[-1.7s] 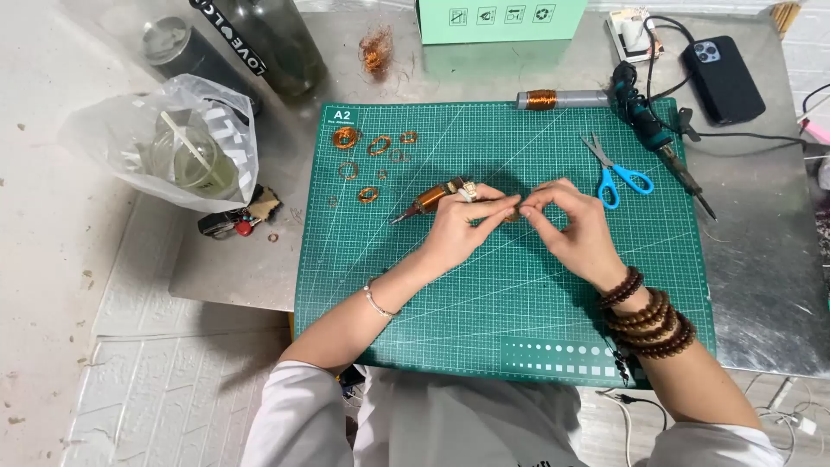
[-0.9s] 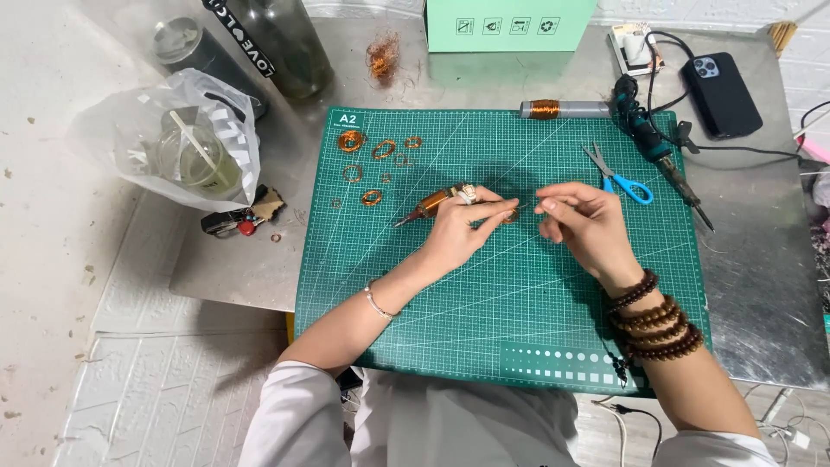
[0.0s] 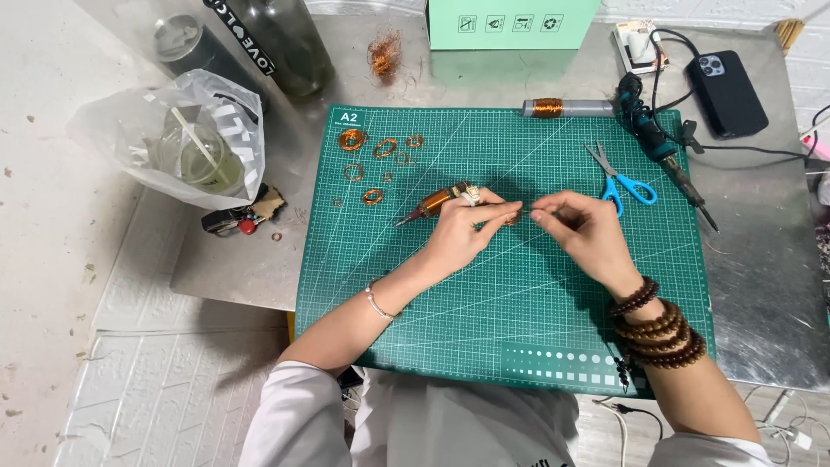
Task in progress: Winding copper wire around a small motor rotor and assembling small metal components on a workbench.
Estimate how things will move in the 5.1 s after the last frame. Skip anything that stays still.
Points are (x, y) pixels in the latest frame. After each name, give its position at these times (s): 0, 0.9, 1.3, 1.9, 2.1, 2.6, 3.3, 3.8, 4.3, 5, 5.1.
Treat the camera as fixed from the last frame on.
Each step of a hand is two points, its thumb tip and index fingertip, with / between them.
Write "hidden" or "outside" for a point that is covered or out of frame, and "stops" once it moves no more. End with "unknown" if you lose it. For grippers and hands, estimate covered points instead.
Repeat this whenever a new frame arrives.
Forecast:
small copper wire coil: (511, 217) (500, 196) (498, 196) (491, 190) (486, 187) (490, 190) (502, 199) (510, 215) (509, 211) (497, 211) (498, 210)
left hand: (510, 213)/(523, 205) (496, 191)/(499, 176) (492, 192)/(498, 178) (488, 185)/(489, 169) (481, 181)/(482, 166) (485, 186)/(485, 171) (496, 202)/(508, 194) (508, 214)/(517, 190) (510, 206)/(519, 199) (512, 212)/(525, 204) (512, 210)/(525, 199)
right hand: (536, 218)/(531, 210) (511, 222)/(502, 217) (547, 212)/(541, 224) (528, 224)/(520, 238) (535, 225)/(539, 248) (578, 200)/(562, 212) (555, 217)/(548, 187) (533, 214)/(524, 212) (533, 219)/(526, 211) (529, 225)/(521, 211) (524, 226)/(519, 207)

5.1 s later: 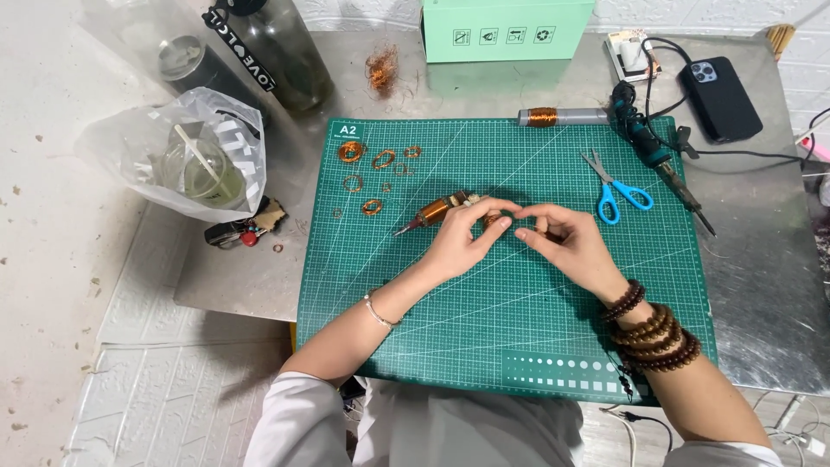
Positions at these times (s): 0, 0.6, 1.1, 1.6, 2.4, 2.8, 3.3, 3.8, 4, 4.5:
small copper wire coil: (494, 219) (508, 216) (513, 214) (509, 213) (510, 211) (507, 216) (514, 226) (515, 227) (510, 224) (500, 215)
left hand: (508, 219)/(521, 208) (518, 226)/(516, 197) (503, 210)/(514, 196) (502, 213)/(513, 219) (504, 212)/(513, 201) (503, 213)/(515, 200) (510, 226)/(521, 217) (512, 229)/(518, 222) (507, 222)/(513, 217) (497, 216)/(503, 213)
right hand: (522, 234)/(515, 216) (522, 227)/(517, 221) (528, 221)/(523, 217) (521, 223)/(516, 220) (538, 219)/(536, 218) (538, 220)/(533, 219) (533, 226)/(527, 215) (531, 222)/(523, 221) (538, 220)/(532, 219) (573, 217)/(572, 212)

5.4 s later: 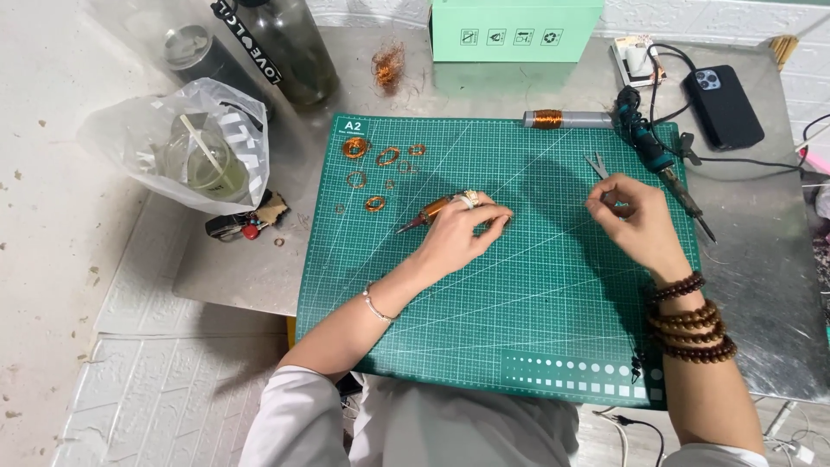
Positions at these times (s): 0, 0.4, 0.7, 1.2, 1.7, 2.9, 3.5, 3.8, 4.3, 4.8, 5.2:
small copper wire coil: (508, 219) (509, 222) (513, 225) (511, 227) (506, 209) (490, 200) (478, 186) (476, 185) (453, 162) (430, 149) hidden
left hand: (505, 220)/(512, 210) (510, 222)/(515, 213) (513, 224)/(516, 223) (509, 221)/(515, 221) (503, 205)/(510, 196) (492, 192)/(499, 178) (475, 181)/(480, 162) (473, 180)/(479, 161) (446, 161)/(451, 142) (425, 144)/(434, 128) (460, 175)/(466, 196)
right hand: (589, 201)/(591, 206) (568, 218)/(563, 219) (541, 225)/(536, 216) (533, 226)/(526, 220) (504, 236)/(493, 226) (539, 230)/(524, 239) (571, 205)/(556, 211) (571, 205)/(552, 209) (611, 221)/(604, 240) (602, 215)/(589, 234) (620, 195)/(611, 197)

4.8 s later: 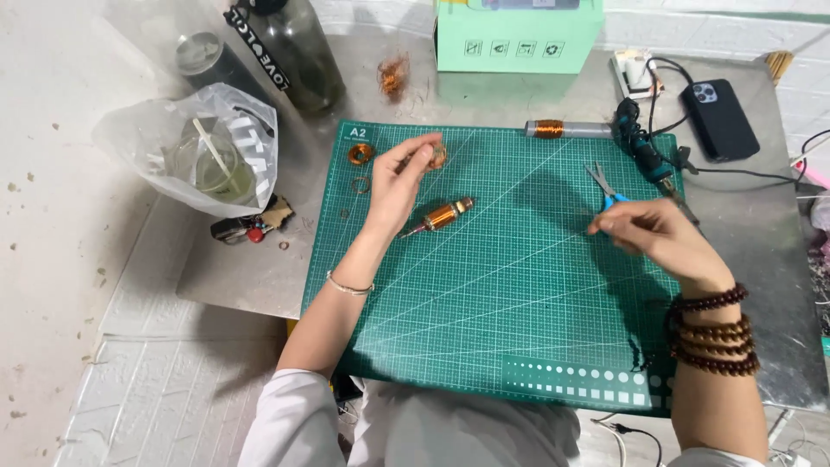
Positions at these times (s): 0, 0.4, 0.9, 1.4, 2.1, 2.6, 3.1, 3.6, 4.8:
left hand: (431, 151)/(440, 135) (465, 181)/(471, 202) (473, 201)/(477, 213) (507, 224)/(506, 239) (516, 240)/(524, 237) (464, 201)/(478, 193) (377, 157)/(387, 152) (313, 155)/(327, 152) (468, 191)/(468, 186)
right hand: (603, 222)/(590, 240) (621, 203)/(612, 204) (638, 189)/(639, 182) (532, 227)/(526, 220) (531, 240)/(524, 238) (559, 218)/(558, 226) (625, 192)/(629, 193) (676, 175)/(679, 178) (503, 217)/(495, 216)

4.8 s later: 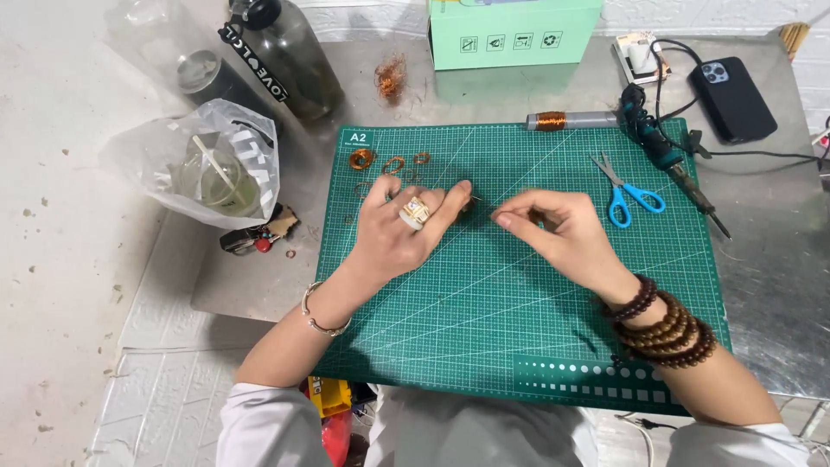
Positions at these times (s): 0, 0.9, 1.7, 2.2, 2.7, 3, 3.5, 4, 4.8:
small copper wire coil: hidden hidden hidden hidden (543, 213) hidden hidden hidden (575, 217)
copper-wound motor rotor: (441, 218) (441, 218) (441, 218) (441, 218) (441, 218) (440, 216) (440, 213) (439, 211) (473, 200)
left hand: (461, 196)/(461, 191) (329, 187)/(332, 184) (362, 183)/(372, 207) (486, 158)/(474, 179) (531, 172)/(520, 171) (541, 191)/(551, 168) (504, 220)/(505, 224) (443, 193)/(443, 192) (492, 217)/(475, 192)
right hand: (501, 220)/(492, 220) (667, 206)/(661, 204) unknown

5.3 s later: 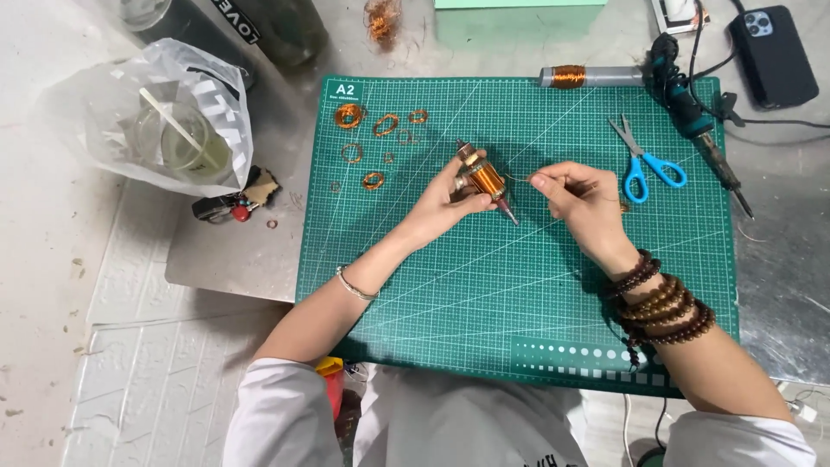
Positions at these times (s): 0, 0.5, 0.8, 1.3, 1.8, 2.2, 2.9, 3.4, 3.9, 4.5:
left hand: (490, 202)/(485, 157) (493, 205)/(487, 157) (496, 207)/(486, 160) (498, 210)/(485, 163) (483, 185)/(480, 160) (483, 186)/(481, 157) (480, 187)/(476, 159) (484, 190)/(474, 166) (488, 193)/(475, 170) (483, 187)/(470, 168)
right hand: (534, 179)/(530, 178) (534, 182)/(529, 178) (522, 187)/(520, 182) (509, 196)/(503, 194) (524, 203)/(522, 203) (521, 207)/(519, 207) (517, 203)/(514, 204) (509, 200)/(509, 198) (506, 199)/(508, 201) (508, 201)/(505, 209)

